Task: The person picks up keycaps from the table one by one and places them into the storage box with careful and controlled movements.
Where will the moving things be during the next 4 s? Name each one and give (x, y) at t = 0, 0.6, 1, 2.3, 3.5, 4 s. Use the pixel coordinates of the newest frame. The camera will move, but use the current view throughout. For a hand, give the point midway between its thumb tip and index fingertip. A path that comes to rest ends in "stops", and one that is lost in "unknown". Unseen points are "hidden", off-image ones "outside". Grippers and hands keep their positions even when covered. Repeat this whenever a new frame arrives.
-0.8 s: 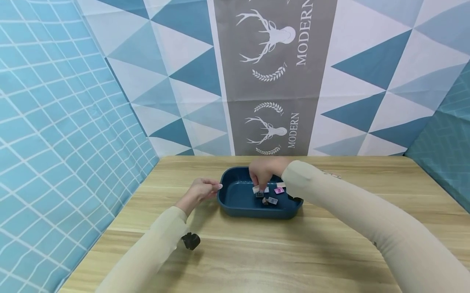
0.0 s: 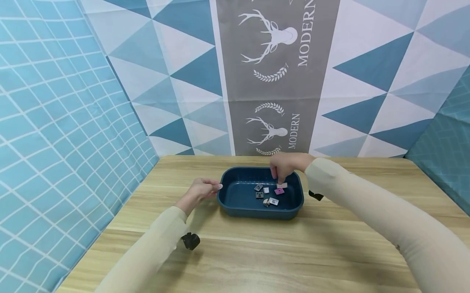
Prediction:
right hand: (274, 183) (285, 174) (288, 167) (317, 168) (322, 177) (324, 179)

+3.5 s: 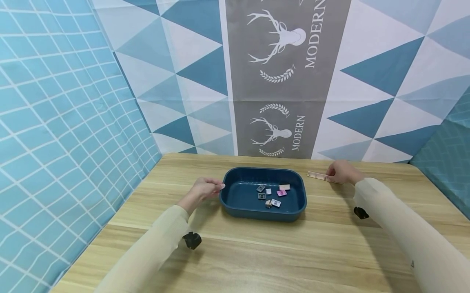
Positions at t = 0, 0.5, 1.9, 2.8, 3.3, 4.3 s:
pale pink ruler: (324, 177) (325, 178) (317, 175) (310, 171) (306, 168) (300, 169)
right hand: (326, 180) (327, 182) (319, 178) (311, 172) (308, 170) (300, 170)

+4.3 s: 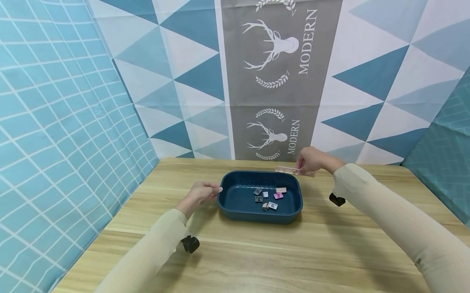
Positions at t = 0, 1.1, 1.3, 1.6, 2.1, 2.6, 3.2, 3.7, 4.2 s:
pale pink ruler: (295, 171) (283, 175) (278, 175) (274, 178) (267, 181) (260, 185) (254, 192) (247, 194) (244, 196)
right hand: (296, 173) (285, 176) (279, 177) (275, 179) (266, 183) (261, 187) (254, 190) (246, 193) (243, 194)

